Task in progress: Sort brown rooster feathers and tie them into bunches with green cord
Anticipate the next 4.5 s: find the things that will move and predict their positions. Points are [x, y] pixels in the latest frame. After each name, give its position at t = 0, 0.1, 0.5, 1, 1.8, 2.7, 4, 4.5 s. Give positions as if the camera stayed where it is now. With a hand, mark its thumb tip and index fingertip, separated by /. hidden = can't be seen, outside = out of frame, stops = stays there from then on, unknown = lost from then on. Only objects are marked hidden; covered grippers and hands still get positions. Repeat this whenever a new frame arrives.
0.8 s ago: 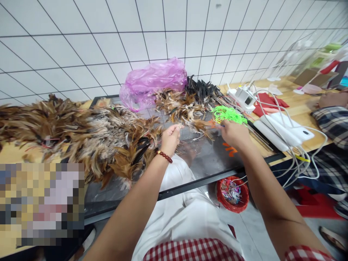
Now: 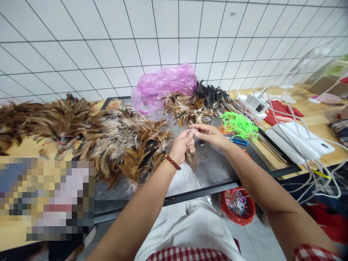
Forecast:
bunch of brown feathers: [190, 147] [190, 148] [191, 151] [196, 155] [192, 152] [185, 148] stops
piece of green cord: hidden hidden hidden hidden hidden [230, 117] [238, 117] [244, 112]
left hand: [196, 131]/[194, 134] [196, 131]/[193, 133] [198, 132]/[196, 130] [195, 128]/[197, 135] [200, 136]/[199, 140] [180, 127]/[182, 132] stops
right hand: [195, 135]/[189, 128] [196, 136]/[190, 128] [196, 136]/[190, 131] [199, 136]/[199, 139] [198, 131]/[195, 131] [229, 120]/[226, 119] [241, 115]/[239, 113] [244, 106]/[245, 106]

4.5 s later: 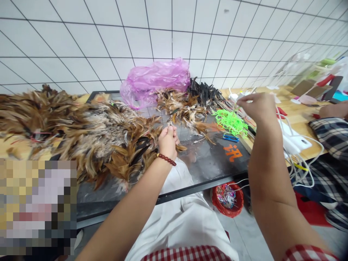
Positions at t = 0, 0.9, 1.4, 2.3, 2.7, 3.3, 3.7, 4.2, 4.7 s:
bunch of brown feathers: [178, 145] [185, 145] [184, 147] [183, 141] [182, 141] [185, 150] [179, 150] stops
piece of green cord: [235, 110] [202, 114] [188, 144] [196, 135] [179, 127] [190, 132] [187, 135] [183, 130] [186, 129]
left hand: [174, 124]/[175, 129] [189, 127]/[189, 129] [184, 126]/[184, 133] [182, 122]/[182, 130] [180, 123]/[181, 129] [191, 131]/[189, 137] [184, 129]/[183, 135] [187, 127]/[183, 135] [191, 129]/[189, 136]
right hand: [235, 104]/[235, 104] [208, 110]/[208, 112] [227, 99]/[228, 101] [194, 129]/[196, 130] [241, 98]/[242, 96] [194, 121]/[189, 125] [198, 127]/[193, 127] [183, 135]/[178, 131] [186, 128]/[187, 129]

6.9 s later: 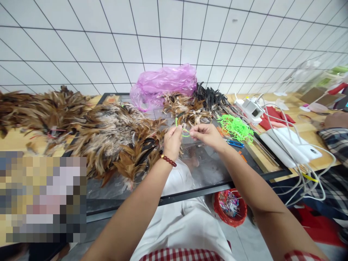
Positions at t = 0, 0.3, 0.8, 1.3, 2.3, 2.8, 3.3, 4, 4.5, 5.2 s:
bunch of brown feathers: [179, 145] [180, 147] [184, 147] [184, 136] [190, 142] [198, 145] [194, 143] [190, 138] [189, 137] [186, 135]
piece of green cord: [182, 129] [182, 128] [182, 127] [183, 127] [186, 135] [194, 143] [186, 129] [180, 134] [180, 132] [185, 133]
left hand: [184, 124]/[185, 133] [186, 126]/[185, 126] [190, 127]/[189, 134] [188, 126]/[190, 128] [189, 131]/[189, 132] [200, 143]/[196, 146] [191, 133]/[191, 137] [191, 135]/[189, 131] [191, 134]/[187, 129] [184, 128]/[187, 126]
right hand: [188, 134]/[190, 135] [190, 134]/[193, 135] [189, 133]/[189, 130] [191, 133]/[189, 133] [196, 133]/[191, 134] [195, 133]/[194, 134] [196, 132]/[195, 135] [190, 140]/[191, 135] [193, 137]/[193, 139] [188, 139]/[186, 139]

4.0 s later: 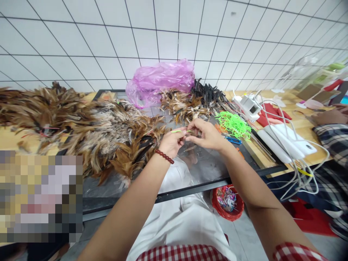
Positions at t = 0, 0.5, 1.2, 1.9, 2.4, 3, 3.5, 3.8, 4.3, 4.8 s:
bunch of brown feathers: [188, 136] [187, 134] [184, 132] [188, 131] [190, 121] [187, 126] [183, 115] [175, 104] [147, 116] [150, 124]
piece of green cord: [177, 131] [178, 129] [182, 130] [189, 126] [189, 123] [185, 130] [178, 136] [173, 124] [138, 131] [144, 134]
left hand: [189, 132]/[187, 128] [188, 131]/[185, 126] [182, 125]/[185, 123] [188, 127]/[188, 124] [182, 124]/[183, 114] [181, 119]/[188, 126] [182, 126]/[178, 123] [179, 117]/[171, 112] [149, 125]/[142, 116] [169, 128]/[168, 130]
right hand: [188, 137]/[188, 132] [190, 133]/[191, 136] [186, 136]/[183, 136] [196, 122]/[193, 124] [198, 120]/[200, 124] [195, 121]/[197, 125] [191, 125]/[193, 128] [197, 119]/[198, 122] [193, 124]/[193, 127] [197, 121]/[197, 124]

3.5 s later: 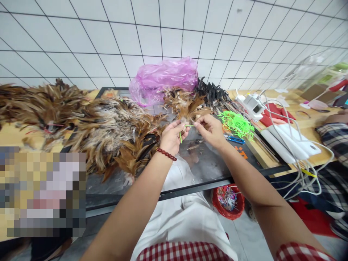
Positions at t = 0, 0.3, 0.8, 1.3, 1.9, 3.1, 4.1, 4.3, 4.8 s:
bunch of brown feathers: [188, 113] [180, 102] [151, 114] [154, 122] [157, 129] stops
piece of green cord: [182, 134] [178, 122] [143, 128] [148, 131] [153, 134] stops
small brown feather: [192, 147] [192, 147] [192, 147] [192, 147] [192, 147] [203, 137] [207, 128] [201, 126] [204, 127]
left hand: [186, 124]/[182, 121] [183, 116]/[175, 110] [153, 123]/[146, 114] [174, 126]/[172, 128] [186, 121]/[186, 123] [191, 130]/[192, 134] [188, 126]/[190, 128] stops
right hand: [195, 124]/[197, 127] [201, 118]/[201, 121] [197, 123]/[197, 126] [201, 120]/[200, 122] [199, 147]/[195, 143] [206, 140]/[206, 143] [208, 120]/[206, 120] [202, 128]/[199, 123] [208, 120]/[203, 119]

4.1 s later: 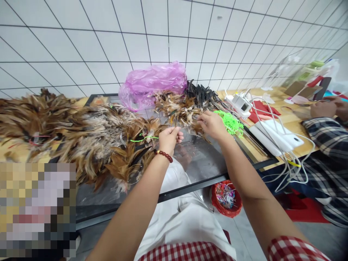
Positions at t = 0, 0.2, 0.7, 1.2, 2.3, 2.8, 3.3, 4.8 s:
small brown feather: [198, 128] [193, 127] [195, 128] [193, 131] [188, 127] [187, 134] [185, 131] [183, 130]
left hand: [179, 128]/[181, 130] [179, 127]/[180, 130] [181, 127]/[181, 129] [180, 127]/[180, 129] [187, 130]/[187, 133] [189, 134]/[192, 136] [182, 128]/[183, 129] [182, 129]/[183, 129]
right hand: [198, 121]/[197, 121] [193, 128]/[191, 124] [198, 121]/[194, 120] [197, 126]/[190, 126] [188, 124]/[184, 123] [185, 129]/[184, 131] [202, 127]/[202, 125] [187, 132]/[182, 132]

